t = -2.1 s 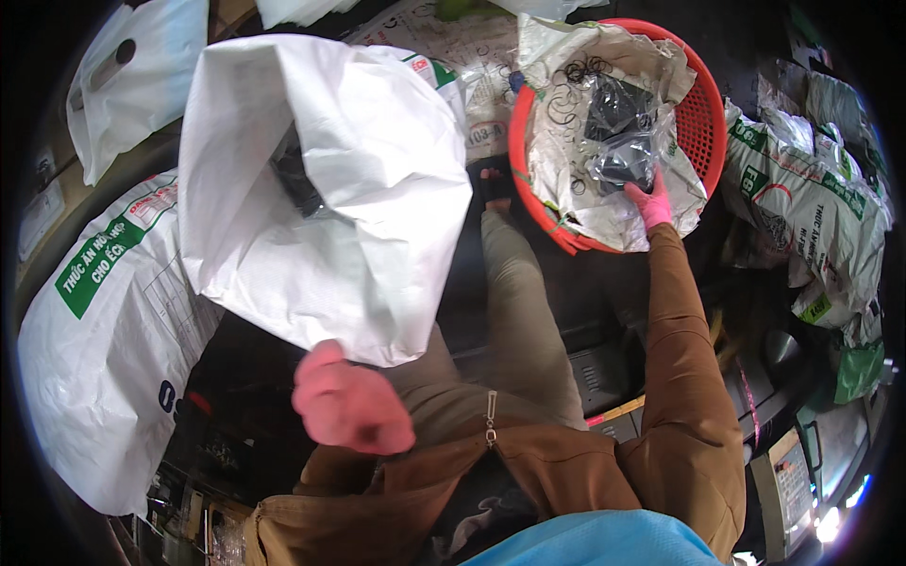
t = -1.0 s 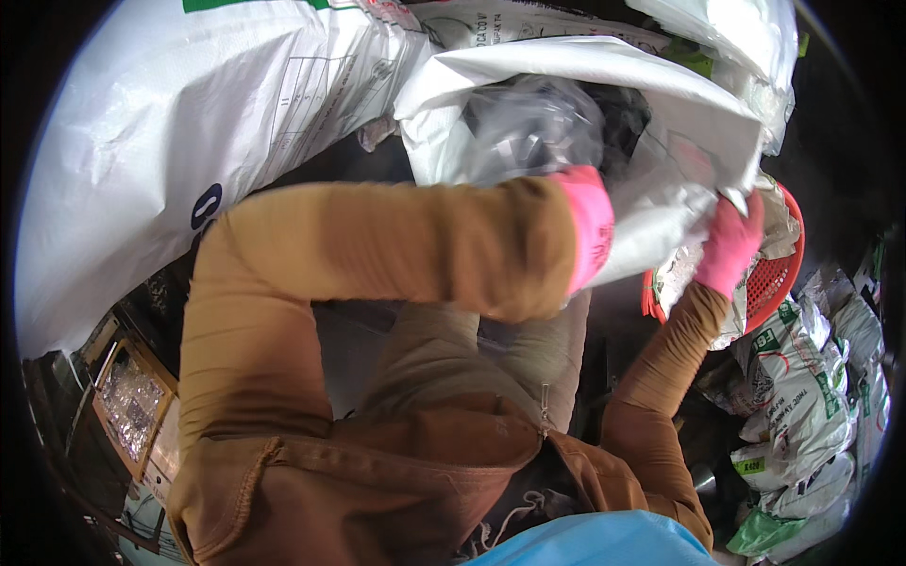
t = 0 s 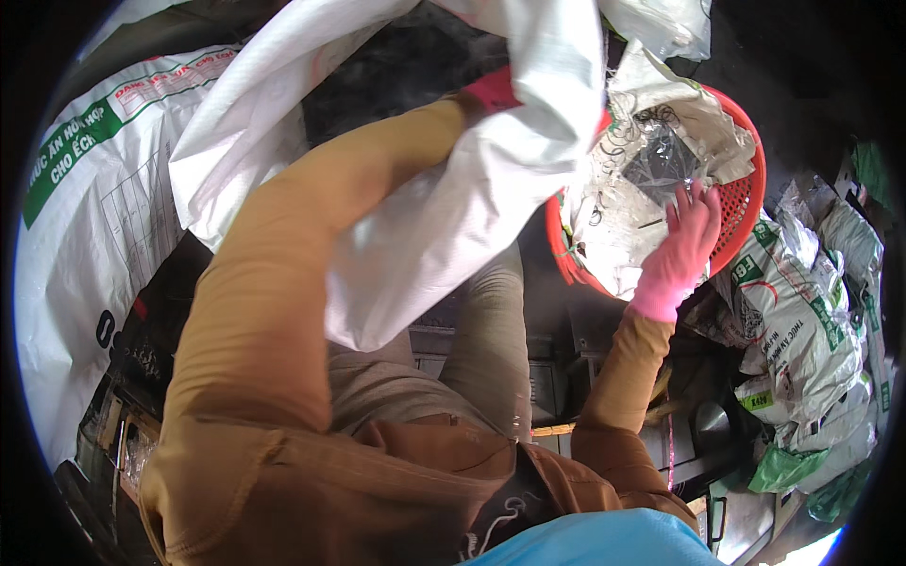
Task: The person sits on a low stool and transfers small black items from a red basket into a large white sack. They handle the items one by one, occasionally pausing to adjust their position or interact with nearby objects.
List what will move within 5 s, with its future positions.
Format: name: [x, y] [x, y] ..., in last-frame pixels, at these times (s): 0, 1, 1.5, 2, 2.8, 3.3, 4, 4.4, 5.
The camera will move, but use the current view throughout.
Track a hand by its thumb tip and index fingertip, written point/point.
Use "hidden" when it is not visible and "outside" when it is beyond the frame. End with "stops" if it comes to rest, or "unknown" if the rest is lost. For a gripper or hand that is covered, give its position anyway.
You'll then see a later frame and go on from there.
large white woven sack: [453, 191] [380, 158] [312, 176] [331, 171] [418, 172] [409, 179] [344, 120] [337, 90] [333, 97]
black part in clear plastic bag: [661, 163] [418, 138] [452, 99] [443, 105] hidden hidden hidden hidden hidden
left hand: [496, 110]/[503, 96] [214, 133]/[215, 124] [192, 138]/[193, 121] [201, 144]/[192, 122] [268, 196]/[225, 176] [171, 216]/[156, 188] [161, 171]/[159, 171] [143, 63]/[131, 70] [525, 340]/[514, 312]
right hand: [692, 206]/[704, 188] [453, 97]/[445, 80] [471, 50]/[490, 61] [433, 74]/[436, 57] [396, 97]/[453, 9] [652, 87]/[691, 47] outside [522, 416]/[525, 407] [561, 420]/[565, 412]

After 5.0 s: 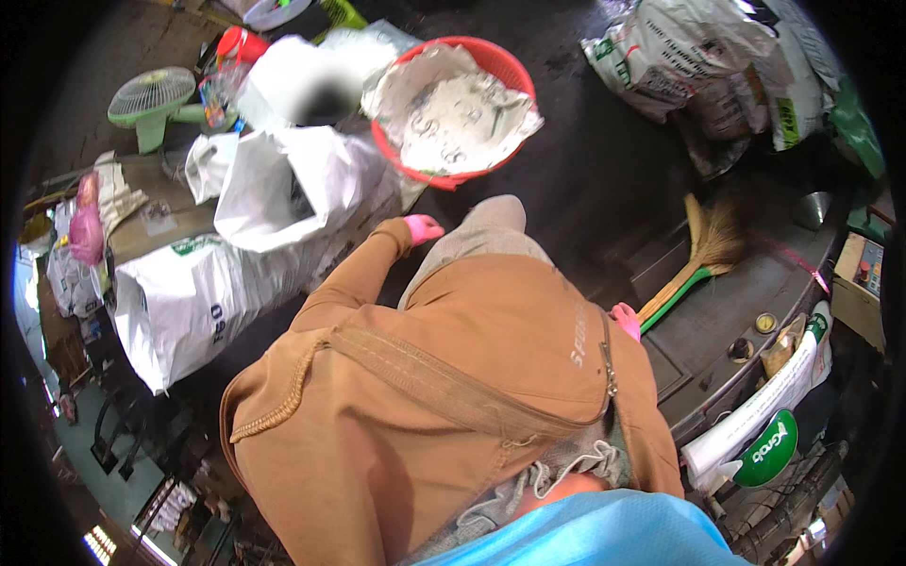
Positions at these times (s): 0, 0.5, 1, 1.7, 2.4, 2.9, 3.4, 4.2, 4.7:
left hand: [446, 229]/[439, 227] [484, 151]/[476, 162] outside [485, 111]/[489, 116] [372, 63]/[378, 71] unknown
right hand: [615, 308]/[618, 301] [684, 169]/[675, 175] [662, 60]/[658, 66] unknown

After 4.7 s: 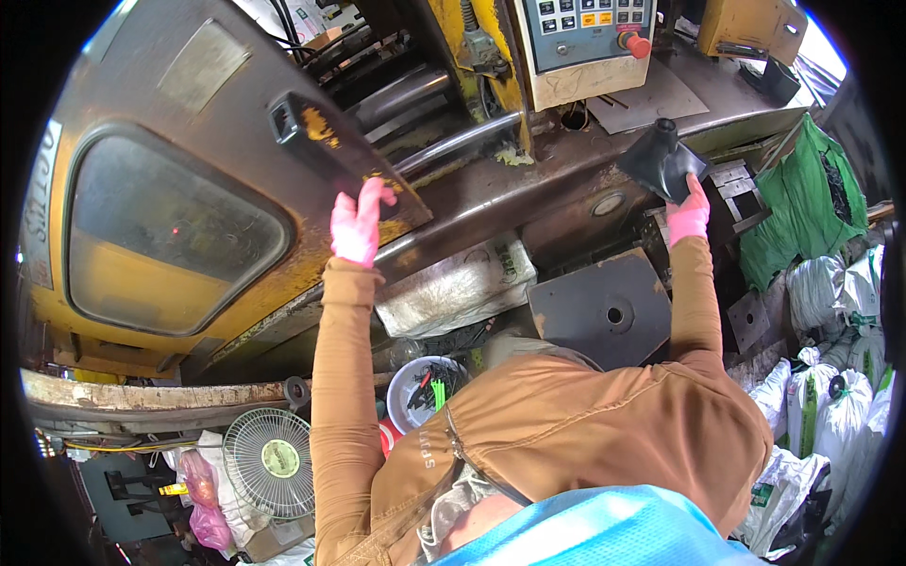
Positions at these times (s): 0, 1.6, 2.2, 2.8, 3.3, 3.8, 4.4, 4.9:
yellow sliding machine door with window: [191, 219] [318, 129] [300, 113] [285, 133] [285, 132] [282, 130] [322, 110] [322, 110]
left hand: [372, 181]/[380, 189] [540, 116]/[520, 114] [540, 110]/[519, 108] [537, 104]/[513, 102] [535, 106]/[511, 105] [534, 106]/[510, 103] [547, 101]/[515, 86] [489, 452]/[494, 462]
right hand: [691, 173]/[687, 167] [650, 107]/[669, 103] [650, 103]/[665, 104] [644, 107]/[656, 104] [645, 108]/[656, 105] [645, 107]/[657, 105] [657, 97]/[667, 94] [519, 276]/[523, 273]

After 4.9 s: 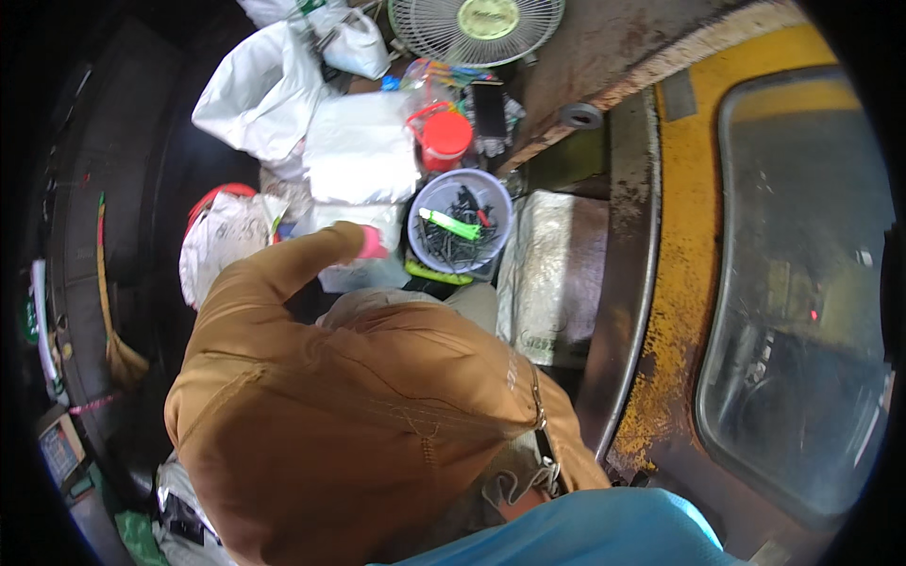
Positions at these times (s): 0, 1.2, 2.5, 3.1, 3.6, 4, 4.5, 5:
yellow sliding machine door with window: [779, 318] [779, 318] [779, 318] [779, 318] [779, 318] [742, 292] [765, 282] [776, 212]
left hand: [366, 266]/[350, 264] [347, 410]/[347, 408] [370, 281]/[388, 274] [415, 280]/[423, 284] [350, 278]/[367, 271] [344, 298]/[371, 291] [361, 296]/[386, 290] [413, 257]/[411, 253]
right hand: [527, 367]/[527, 369] [448, 106]/[491, 87] [512, 283]/[521, 280] [595, 318]/[598, 303] [699, 533]/[722, 516] [726, 514]/[746, 494] [733, 484]/[753, 464] [789, 394]/[800, 372]

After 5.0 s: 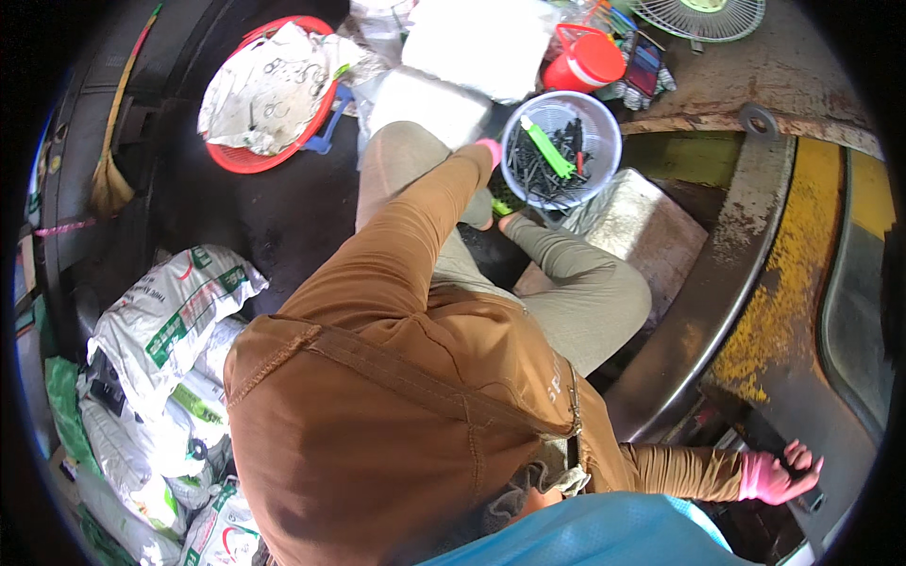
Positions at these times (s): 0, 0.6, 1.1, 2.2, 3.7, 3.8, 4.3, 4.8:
yellow sliding machine door with window: [835, 318] [851, 267] [859, 296] [847, 280] hidden [819, 316] [835, 300] [830, 300]
left hand: [498, 163]/[495, 159] [471, 168]/[473, 145] [495, 202]/[516, 203] [399, 146]/[443, 154] [393, 145]/[438, 153] stops
right hand: [812, 472]/[826, 457] [848, 379]/[860, 366] [849, 370]/[854, 350] [850, 364]/[850, 347] unknown

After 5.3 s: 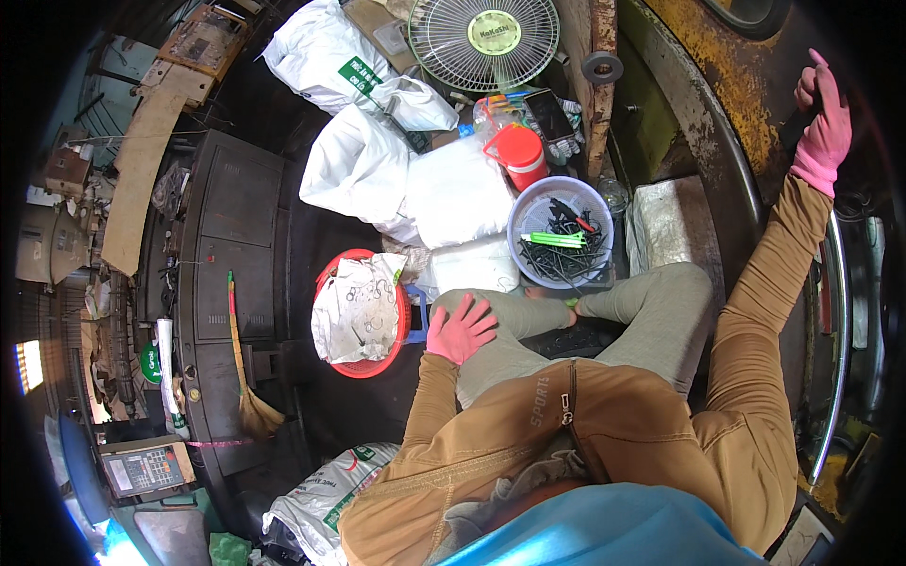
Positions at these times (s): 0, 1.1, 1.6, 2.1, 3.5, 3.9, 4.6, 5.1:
yellow sliding machine door with window: [750, 64] [742, 14] stops

